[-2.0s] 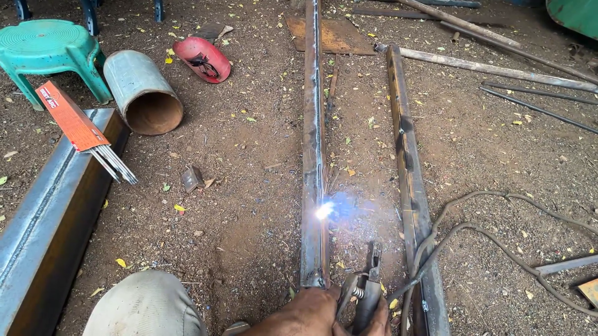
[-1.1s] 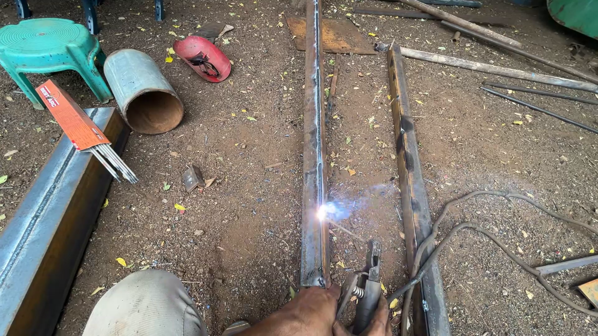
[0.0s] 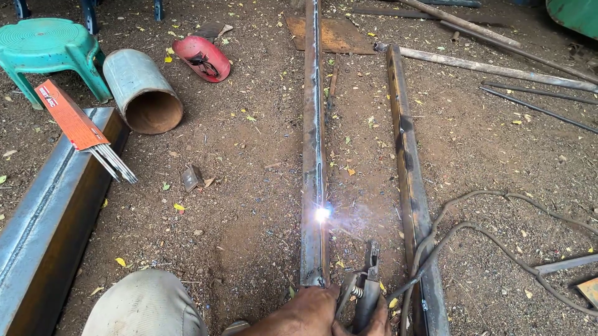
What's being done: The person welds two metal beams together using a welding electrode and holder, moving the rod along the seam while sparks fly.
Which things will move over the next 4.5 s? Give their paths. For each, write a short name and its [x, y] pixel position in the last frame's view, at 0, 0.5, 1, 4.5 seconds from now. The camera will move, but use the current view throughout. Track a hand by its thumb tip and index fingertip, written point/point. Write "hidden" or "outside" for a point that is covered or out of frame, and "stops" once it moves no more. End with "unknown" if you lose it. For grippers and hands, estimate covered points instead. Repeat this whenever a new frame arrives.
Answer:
left hand: [328, 330]/[330, 286] [329, 327]/[329, 290] [327, 328]/[328, 292] outside/[332, 316]

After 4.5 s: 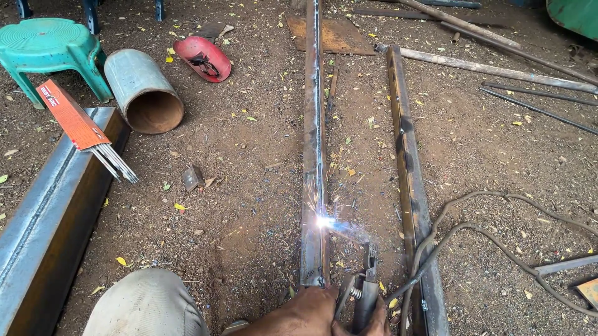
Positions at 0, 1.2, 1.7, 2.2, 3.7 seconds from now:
left hand: outside/[331, 317] [329, 328]/[331, 294] [331, 329]/[328, 298] [330, 330]/[329, 299] [327, 333]/[328, 296]

